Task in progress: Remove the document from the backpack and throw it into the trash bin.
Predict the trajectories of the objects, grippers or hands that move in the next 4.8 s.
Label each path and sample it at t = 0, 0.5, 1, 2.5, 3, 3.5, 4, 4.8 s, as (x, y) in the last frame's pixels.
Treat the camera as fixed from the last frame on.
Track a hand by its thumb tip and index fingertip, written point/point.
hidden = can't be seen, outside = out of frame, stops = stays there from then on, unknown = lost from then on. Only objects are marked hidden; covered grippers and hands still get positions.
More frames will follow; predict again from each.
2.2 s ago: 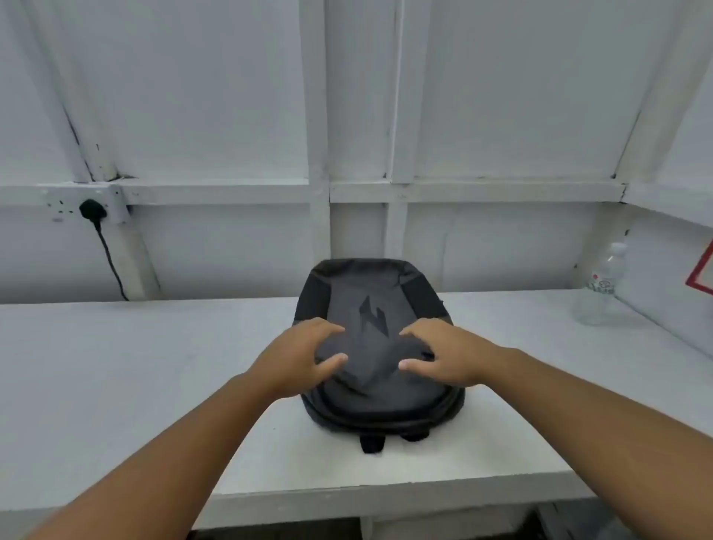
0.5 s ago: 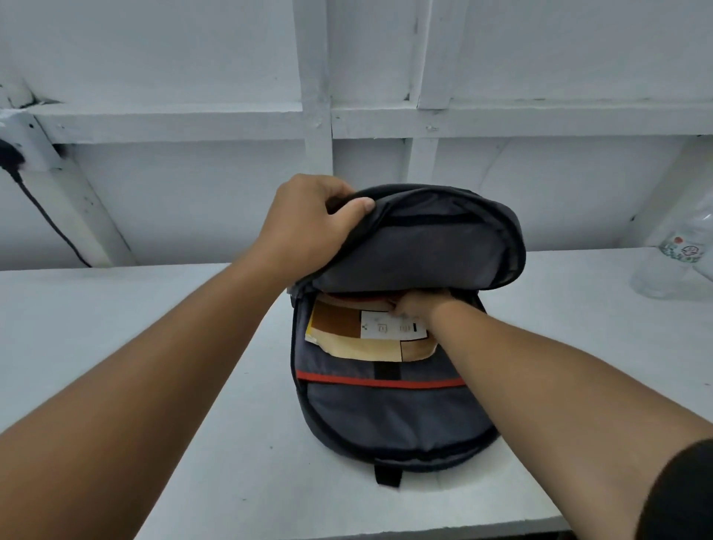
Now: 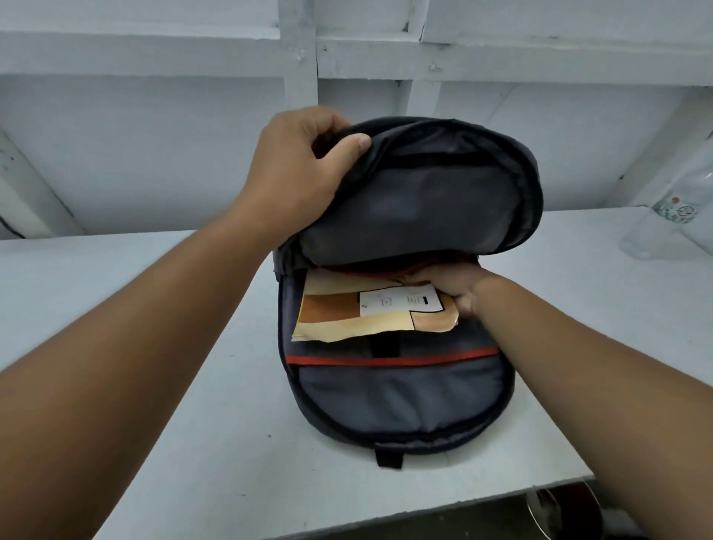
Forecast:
dark grey backpack: (399, 284) (406, 267) (405, 290) (350, 264) stops
tan printed booklet: (373, 305) (409, 343) (476, 480) (488, 443) outside outside (662, 509) (580, 490)
left hand: (360, 134)/(355, 150) (364, 112)/(361, 125) (369, 187)/(359, 192) (378, 422)/(386, 391) outside outside (610, 478)/(614, 466) (545, 472)/(548, 462)
right hand: (405, 285)/(402, 280) (451, 344)/(447, 337) (531, 467)/(519, 454) (588, 449)/(571, 434) outside outside outside/(693, 539) (592, 513)/(593, 512)

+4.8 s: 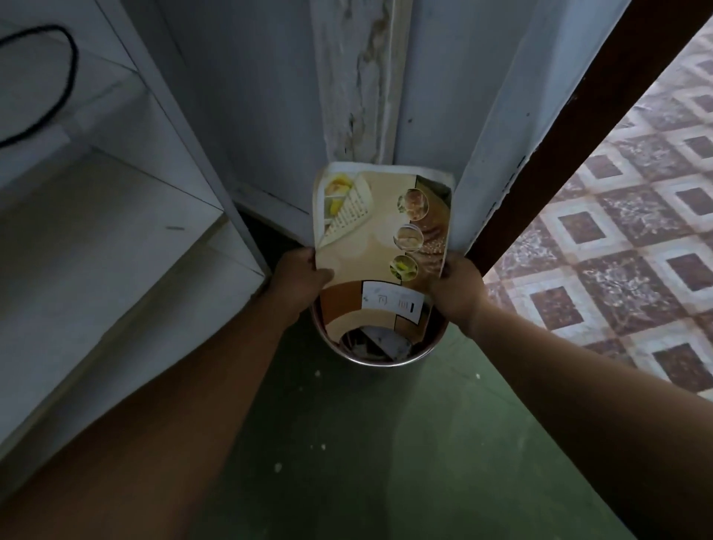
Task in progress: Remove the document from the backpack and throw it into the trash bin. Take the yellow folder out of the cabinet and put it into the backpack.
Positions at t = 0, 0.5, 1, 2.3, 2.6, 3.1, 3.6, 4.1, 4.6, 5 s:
left hand: (331, 274)/(330, 257) (338, 273)/(333, 260) (309, 257)/(307, 255) unknown
right hand: (415, 270)/(418, 267) (415, 276)/(419, 270) (431, 255)/(441, 240) unknown

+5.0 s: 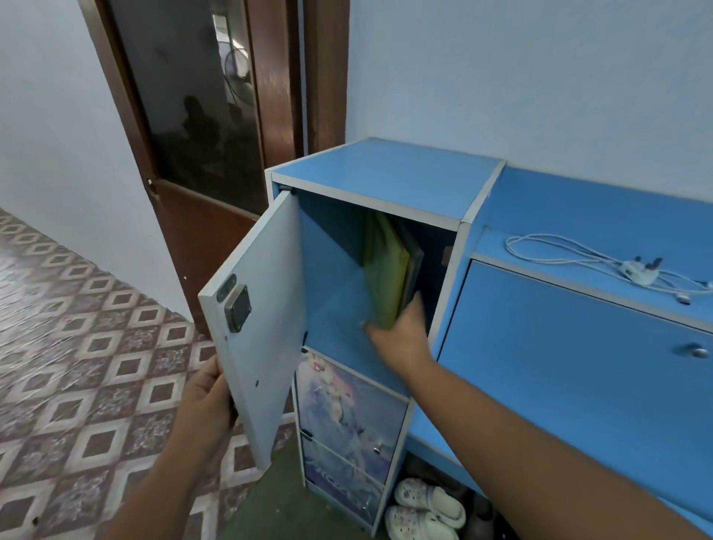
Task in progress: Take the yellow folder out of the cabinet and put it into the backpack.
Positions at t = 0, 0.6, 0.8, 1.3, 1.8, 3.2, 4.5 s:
cabinet door with Elsa picture: (262, 323) (248, 317) (246, 315) (264, 321) (346, 305) (373, 287) hidden
yellow plastic folder: (388, 267) (378, 276) (369, 288) (445, 340) (617, 395) (613, 365) outside
left hand: (238, 367)/(257, 367) (217, 362)/(240, 355) (218, 363)/(236, 356) (247, 368)/(256, 371) (366, 354)/(364, 374) (518, 349)/(511, 327) outside
right hand: (362, 320)/(405, 290) (394, 281)/(389, 282) (394, 299)/(391, 308) (493, 291)/(500, 304) (575, 297)/(567, 295) (701, 373)/(674, 352) unknown

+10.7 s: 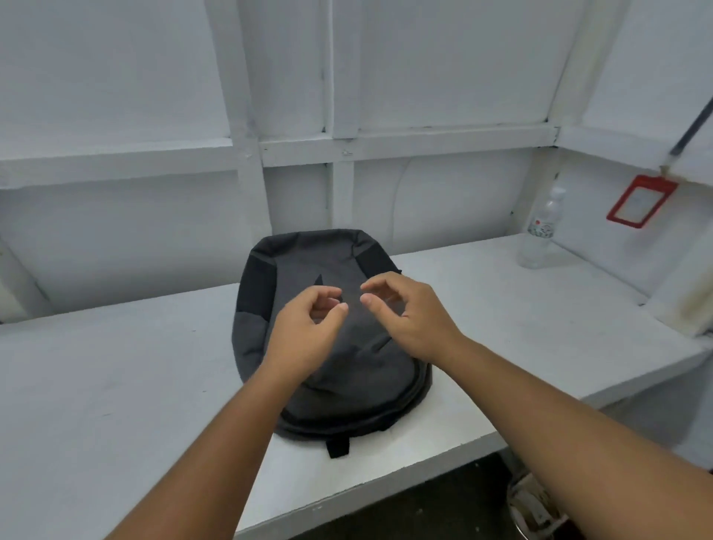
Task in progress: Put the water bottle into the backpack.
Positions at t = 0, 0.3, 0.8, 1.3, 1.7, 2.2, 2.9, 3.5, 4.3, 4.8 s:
dark grey backpack: (329, 334) (329, 334) (329, 334) (329, 334) (329, 334) (329, 334) (329, 334) (329, 334) (300, 340) (292, 332)
clear water bottle: (541, 228) (541, 228) (541, 228) (541, 228) (542, 224) (552, 215) (501, 239) (407, 307) (415, 294) (401, 313)
left hand: (341, 303)/(342, 293) (463, 289)/(462, 278) (551, 252)/(550, 245) (531, 249)/(531, 246) (539, 244)/(520, 228) (554, 234)/(552, 218) (510, 259)/(500, 245) (437, 305)/(409, 280) (450, 296)/(417, 263) (394, 325)/(411, 296)
right hand: (365, 296)/(363, 291) (483, 283)/(479, 285) (585, 241)/(581, 245) (585, 225)/(584, 224) (538, 213)/(548, 199) (553, 199)/(556, 188) (510, 215)/(501, 207) (410, 286)/(397, 264) (400, 322)/(392, 324) (384, 216)/(375, 216)

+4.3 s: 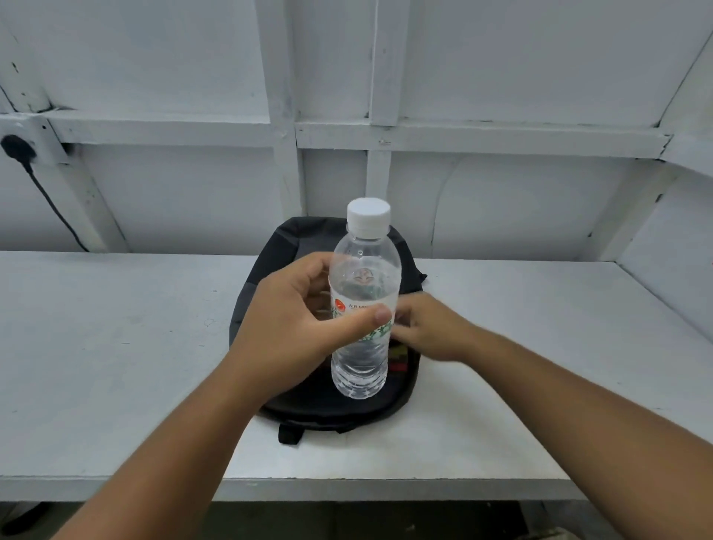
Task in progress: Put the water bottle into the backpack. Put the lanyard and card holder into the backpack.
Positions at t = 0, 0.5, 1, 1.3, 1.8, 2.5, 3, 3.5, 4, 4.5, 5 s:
dark grey backpack: (317, 323) (310, 313) (310, 322) (313, 321) (320, 315) (337, 322) (341, 310) (341, 310) (341, 310) hidden hidden
clear water bottle: (363, 303) (392, 321) (392, 320) (394, 313) (398, 294) hidden hidden hidden hidden hidden hidden
left hand: (384, 314)/(368, 269) (379, 332)/(405, 306) (387, 340)/(393, 311) (395, 337)/(392, 308) (392, 295)/(391, 285) (300, 399)/(300, 375) (283, 333)/(282, 307) (365, 323)/(368, 295) (705, 281)/outside outside outside
right hand: (375, 330)/(368, 329) (375, 213)/(368, 211) (380, 230)/(374, 227) (376, 234)/(372, 229) (388, 238)/(384, 235) (394, 386)/(382, 375) (386, 304)/(375, 300) (419, 298)/(410, 294) outside outside outside

